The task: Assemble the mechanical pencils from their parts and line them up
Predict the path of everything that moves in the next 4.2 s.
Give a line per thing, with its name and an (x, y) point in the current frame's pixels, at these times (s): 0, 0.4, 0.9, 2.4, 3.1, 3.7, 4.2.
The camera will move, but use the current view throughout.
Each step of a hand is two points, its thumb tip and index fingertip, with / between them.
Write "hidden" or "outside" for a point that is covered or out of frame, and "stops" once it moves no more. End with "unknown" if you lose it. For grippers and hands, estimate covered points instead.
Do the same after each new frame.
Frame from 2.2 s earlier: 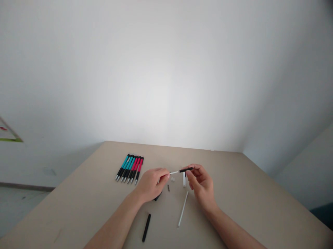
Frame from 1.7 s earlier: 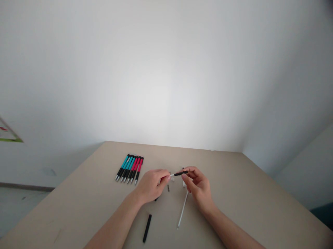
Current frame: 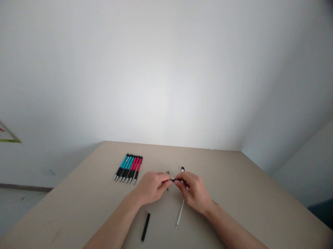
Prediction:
red pencil barrel: (166, 181) (166, 181) (165, 181) (156, 178) hidden hidden hidden
thin black front tube: (175, 180) (176, 180) (173, 181) (166, 164) (167, 172) (173, 181) (171, 180)
left hand: (171, 181)/(169, 187) (171, 182)/(169, 187) (172, 184)/(170, 185) (163, 167)/(163, 174) (165, 173)/(167, 178) (171, 183)/(170, 189) (171, 183)/(170, 187)
right hand: (176, 181)/(176, 185) (176, 181)/(176, 186) (176, 180)/(179, 190) (166, 208)/(163, 209) (165, 206)/(165, 205) (175, 180)/(177, 192) (173, 181)/(177, 191)

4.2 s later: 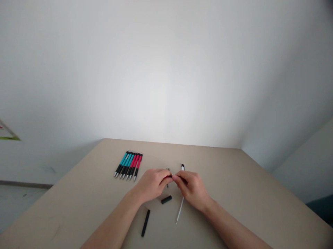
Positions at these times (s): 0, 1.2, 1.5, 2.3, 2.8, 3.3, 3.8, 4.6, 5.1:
thin black front tube: (171, 176) (170, 170) (171, 171) (172, 172) (170, 170) (173, 172) (173, 174) (169, 166) (173, 177)
short black rubber grip sleeve: (166, 200) (181, 170) (179, 169) (178, 172) (182, 168) (180, 174) (180, 174) (170, 192) (169, 190)
left hand: (171, 178)/(170, 183) (167, 170)/(164, 178) (168, 173)/(165, 180) (169, 174)/(167, 179) (167, 171)/(166, 177) (168, 172)/(168, 177) (169, 174)/(168, 179) (166, 169)/(170, 168) (171, 178)/(172, 182)
right hand: (174, 176)/(177, 187) (182, 170)/(181, 166) (182, 170)/(181, 167) (180, 173)/(179, 171) (183, 172)/(178, 164) (180, 176)/(177, 174) (181, 175)/(176, 174) (173, 194)/(169, 193) (176, 176)/(176, 188)

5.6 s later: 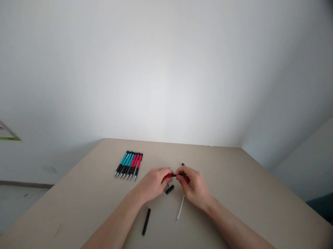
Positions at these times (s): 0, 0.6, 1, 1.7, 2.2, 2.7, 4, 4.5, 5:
red pencil barrel: (168, 176) (167, 176) (168, 176) (167, 178) (164, 176) (164, 177) (157, 171) (156, 170) (155, 168)
thin black front tube: (175, 176) (178, 176) (178, 176) (179, 176) (179, 174) (181, 171) (189, 165) (180, 172) (178, 176)
left hand: (171, 178)/(174, 178) (170, 177)/(170, 180) (171, 177)/(171, 180) (172, 179)/(171, 183) (172, 176)/(172, 182) (175, 175)/(174, 184) (170, 168)/(171, 173) (170, 166)/(172, 170) (166, 164)/(167, 169)
right hand: (177, 175)/(175, 179) (177, 177)/(175, 182) (176, 176)/(175, 182) (177, 176)/(176, 180) (180, 175)/(178, 175) (179, 172)/(177, 171) (186, 166)/(185, 165) (178, 172)/(177, 172) (176, 175)/(173, 176)

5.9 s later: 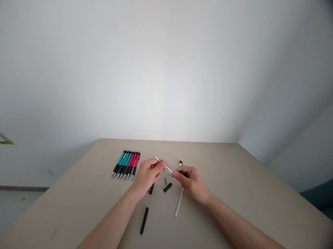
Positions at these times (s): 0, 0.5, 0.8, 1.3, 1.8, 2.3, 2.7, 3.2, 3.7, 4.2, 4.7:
red pencil barrel: (153, 166) (155, 167) (155, 168) (158, 170) (160, 172) (161, 174) (146, 161) (147, 162) (159, 172) (156, 168) (159, 178)
thin black front tube: (183, 174) (183, 174) (182, 173) (181, 175) (185, 171) (190, 165) (184, 177) (184, 177) (184, 174) (183, 172) (178, 174)
white refill tube: (166, 166) (166, 165) (167, 166) (170, 174) (175, 171) (172, 182) (160, 161) (161, 162) (169, 163) (164, 160) (161, 155)
left hand: (167, 163)/(168, 168) (168, 162)/(170, 169) (170, 164)/(171, 171) (172, 166)/(172, 176) (175, 175)/(173, 176) (174, 175)/(171, 181) (157, 153)/(156, 163) (159, 155)/(158, 164) (173, 171)/(172, 176) (169, 164)/(166, 172) (165, 161)/(162, 165)
right hand: (172, 173)/(174, 181) (172, 171)/(172, 181) (172, 172)/(171, 180) (171, 175)/(170, 182) (175, 168)/(175, 178) (183, 162)/(178, 165) (171, 177)/(170, 183) (171, 177)/(170, 183) (172, 173)/(173, 182) (172, 170)/(171, 176) (174, 172)/(172, 174)

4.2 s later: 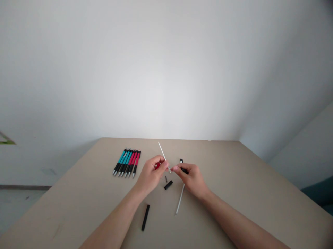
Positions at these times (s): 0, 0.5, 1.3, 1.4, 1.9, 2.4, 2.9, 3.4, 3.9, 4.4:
red pencil barrel: (157, 166) (160, 176) (157, 176) (159, 178) (161, 182) (161, 181) (164, 182) (163, 182) stops
thin black front tube: (184, 170) (179, 172) (178, 172) (180, 173) (179, 176) (185, 178) (193, 170) (201, 162) stops
white refill tube: (165, 158) (162, 153) (161, 156) (165, 158) (169, 161) (167, 159) (171, 160) (175, 161) (177, 166) (178, 167)
left hand: (169, 162)/(167, 170) (166, 159)/(162, 163) (165, 160)/(162, 164) (167, 162)/(164, 167) (170, 166)/(166, 172) (169, 164)/(167, 170) (172, 166)/(171, 170) (169, 181)/(168, 166) (169, 185)/(170, 169) (168, 188)/(173, 172)
right hand: (173, 168)/(172, 174) (175, 170)/(173, 171) (173, 172)/(170, 171) (172, 170)/(168, 169) (175, 172)/(168, 170) (176, 173)/(170, 169) (178, 173)/(170, 172) (188, 157)/(188, 158) stops

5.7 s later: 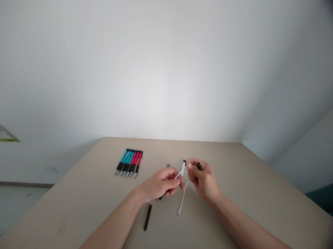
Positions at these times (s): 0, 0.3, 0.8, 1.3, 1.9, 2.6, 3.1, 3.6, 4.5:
thin black front tube: (199, 166) (199, 167) (195, 170) (194, 170) (190, 168) (185, 167) (187, 169) (179, 171) (178, 171)
white refill tube: (180, 173) (180, 174) (180, 174) (178, 172) (176, 165) (178, 171) (177, 174) hidden hidden
left hand: (181, 182)/(182, 185) (178, 191)/(183, 183) (173, 196)/(184, 175) (176, 190)/(184, 171) (178, 168)/(175, 179) (179, 173)/(173, 183) (178, 176)/(173, 185) (177, 177)/(176, 181) (179, 174)/(174, 177)
right hand: (187, 164)/(187, 166) (187, 164)/(188, 166) (182, 170)/(183, 172) (180, 168)/(180, 170) (188, 161)/(184, 168) (185, 163)/(186, 171) (182, 166)/(184, 171) (180, 169)/(176, 172) (180, 169)/(177, 168)

